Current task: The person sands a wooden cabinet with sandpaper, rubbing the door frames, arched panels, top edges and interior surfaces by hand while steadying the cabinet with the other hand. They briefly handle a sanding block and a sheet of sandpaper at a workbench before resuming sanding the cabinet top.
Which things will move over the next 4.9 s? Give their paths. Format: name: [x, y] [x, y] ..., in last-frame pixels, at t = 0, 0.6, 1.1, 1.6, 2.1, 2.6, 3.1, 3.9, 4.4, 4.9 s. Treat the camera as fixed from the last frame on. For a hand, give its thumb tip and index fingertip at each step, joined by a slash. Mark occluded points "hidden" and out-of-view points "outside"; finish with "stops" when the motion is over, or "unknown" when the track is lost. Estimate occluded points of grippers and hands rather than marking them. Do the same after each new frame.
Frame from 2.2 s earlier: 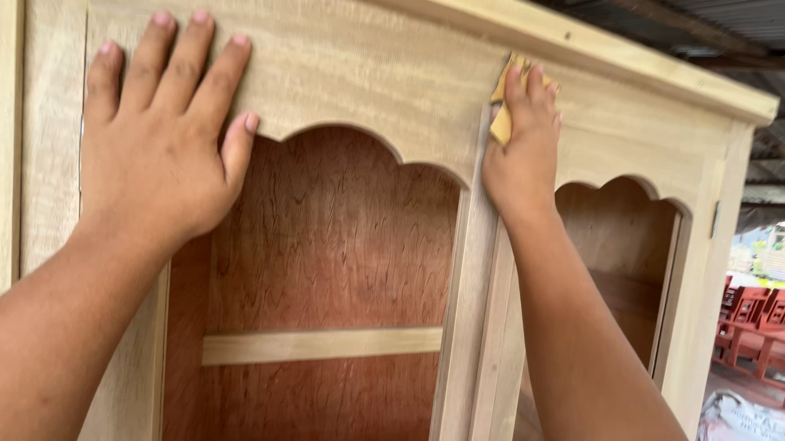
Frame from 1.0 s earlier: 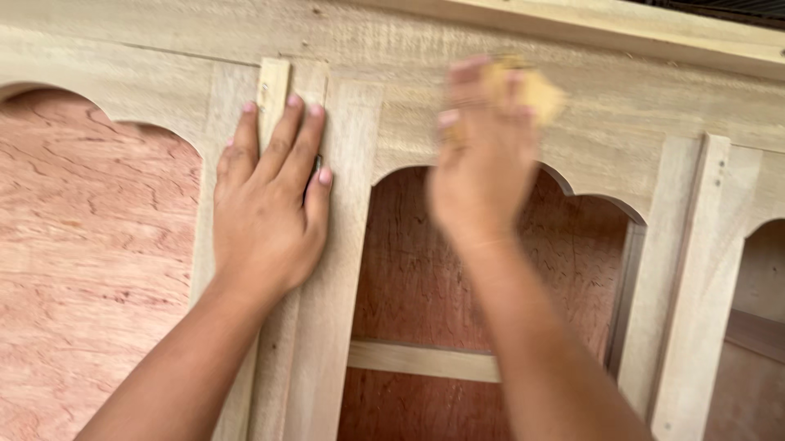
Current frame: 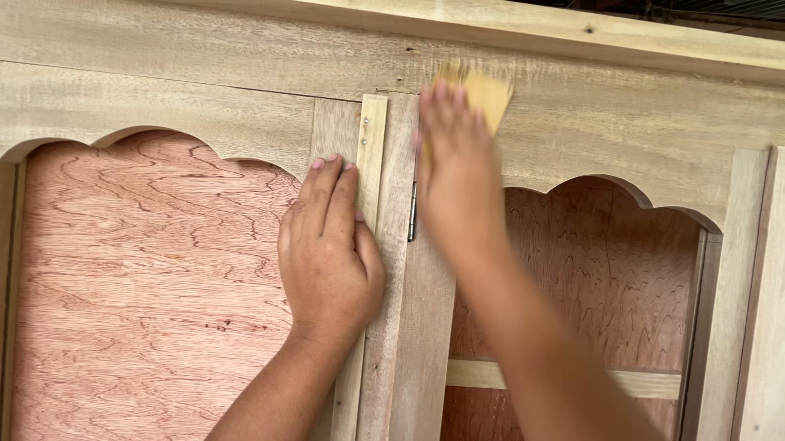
worn yellow-backed sandpaper piece: [476, 103] [454, 162] [451, 247] [433, 323] [452, 235] [447, 317] [443, 400] [442, 373] [432, 426] [432, 300]
left hand: [349, 218]/[344, 167] [357, 215]/[345, 163] [357, 214]/[344, 163] [354, 215]/[342, 162] [358, 213]/[345, 160] [358, 210]/[347, 157] [361, 209]/[346, 160] [357, 212]/[346, 158] [350, 212]/[343, 160] [358, 276]/[338, 218]
right hand: [415, 137]/[414, 97] [423, 179]/[414, 135] [426, 291]/[420, 246] [412, 368]/[422, 313] [440, 227]/[439, 252] [432, 281]/[430, 306] [429, 372]/[433, 384] [429, 344]/[433, 358] [421, 397]/[422, 384] [408, 393]/[408, 343]

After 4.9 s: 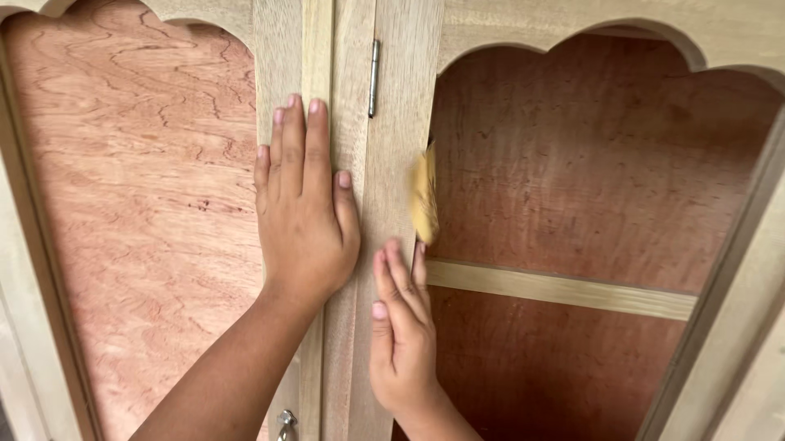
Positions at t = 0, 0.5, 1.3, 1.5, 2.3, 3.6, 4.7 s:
worn yellow-backed sandpaper piece: [424, 196] [462, 344] outside outside outside outside hidden
left hand: [337, 165]/[311, 99] [408, 250]/[399, 190] [463, 430]/[466, 386] outside/[478, 403] outside/[482, 394] outside [447, 346]/[443, 328]
right hand: [386, 283]/[390, 236] [363, 326]/[376, 286] [547, 400]/[538, 378] [545, 410]/[540, 398] [522, 395]/[536, 398] [518, 424]/[543, 426] [403, 397]/[407, 360]

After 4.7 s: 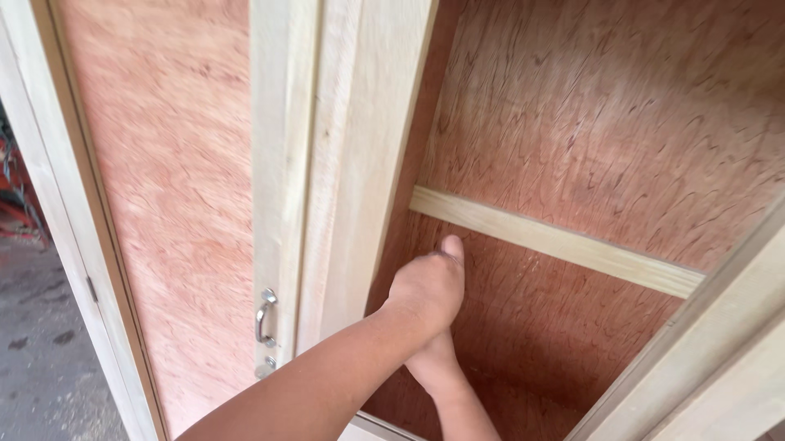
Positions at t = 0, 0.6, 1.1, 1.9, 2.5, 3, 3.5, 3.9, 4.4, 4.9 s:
worn yellow-backed sandpaper piece: hidden [332, 286] [353, 262] [490, 14] [452, 154] [420, 164] [463, 109] [476, 85] [358, 358] [425, 120]
left hand: [442, 276]/[442, 259] [353, 197]/[361, 133] [347, 218]/[355, 159] [414, 32]/outside [376, 205]/[398, 188] [379, 152]/[356, 125] [397, 115]/[380, 128] [418, 84]/[397, 105] [362, 347]/[331, 346] [408, 111]/[359, 107]
right hand: [392, 313]/[404, 283] [374, 279]/[397, 247] [380, 272]/[398, 237] [441, 230]/[445, 210] [414, 242]/[403, 234] [383, 147]/[364, 156] [402, 112]/[385, 109] [404, 94]/[392, 106] [359, 337]/[352, 335] [406, 124]/[397, 126]

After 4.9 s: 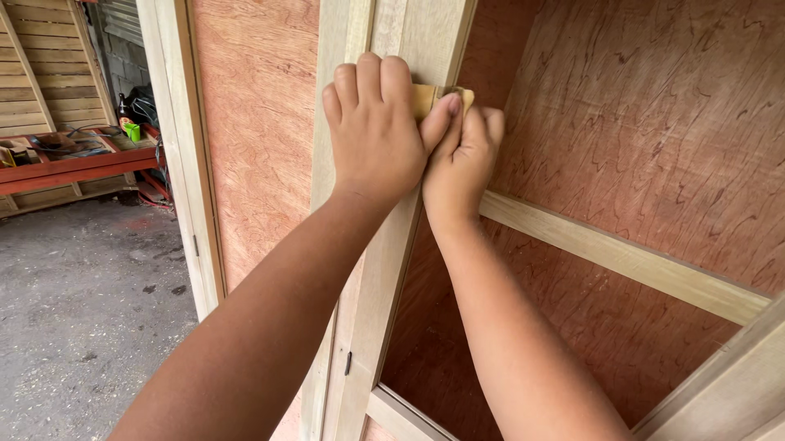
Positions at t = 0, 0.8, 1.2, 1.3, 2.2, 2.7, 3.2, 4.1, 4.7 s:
worn yellow-backed sandpaper piece: [433, 100] [419, 191] [398, 266] [399, 266] outside outside outside hidden hidden
left hand: [447, 102]/[403, 98] [429, 203]/[387, 188] [418, 265]/[376, 248] [417, 269]/[374, 252] outside outside unknown
right hand: [452, 118]/[445, 120] [431, 207]/[429, 202] [414, 259]/[413, 252] [416, 263]/[414, 260] outside outside outside unknown

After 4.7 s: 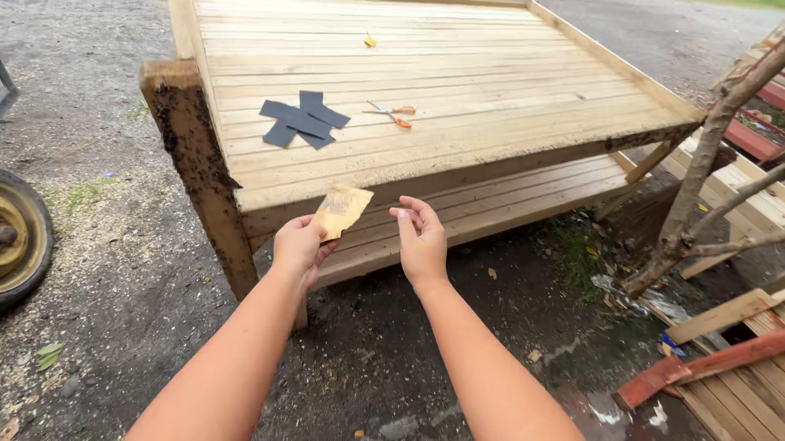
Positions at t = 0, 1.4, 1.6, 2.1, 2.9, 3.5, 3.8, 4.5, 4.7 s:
worn yellow-backed sandpaper piece: [340, 211] [309, 157] [309, 157] [309, 157] hidden hidden hidden hidden hidden
fresh yellow-backed black sandpaper piece: [282, 131] [274, 127] [283, 126] [140, 283] hidden hidden hidden hidden hidden
left hand: [325, 226]/[326, 212] [271, 144]/[267, 146] [275, 139]/[270, 139] [123, 312]/[121, 305] unknown
right hand: [404, 209]/[404, 198] [322, 136]/[320, 133] [295, 131]/[292, 133] [158, 265]/[147, 262] unknown

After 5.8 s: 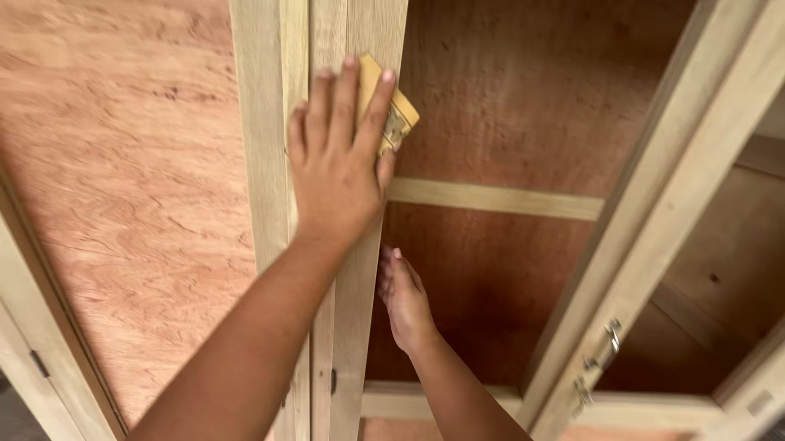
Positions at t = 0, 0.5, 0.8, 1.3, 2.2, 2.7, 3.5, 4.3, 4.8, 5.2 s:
fresh yellow-backed black sandpaper piece: [374, 108] [351, 223] [345, 119] [345, 101] [332, 323] [353, 164] [343, 240] [318, 261] [329, 324] [326, 375]
left hand: [383, 141]/[382, 75] [362, 234]/[363, 194] [367, 154]/[382, 106] [359, 140]/[373, 99] [338, 363]/[344, 330] [363, 206]/[367, 180] [346, 265]/[362, 238] [330, 289]/[347, 263] [346, 330]/[351, 314] [336, 378]/[355, 344]
right hand: [396, 252]/[375, 243] [377, 227]/[348, 224] [393, 219]/[369, 213] [389, 221]/[366, 217] [392, 291]/[373, 290] [411, 415]/[420, 386] [423, 419]/[426, 390] [420, 415]/[410, 375] [419, 414]/[411, 375] [422, 418]/[419, 387]

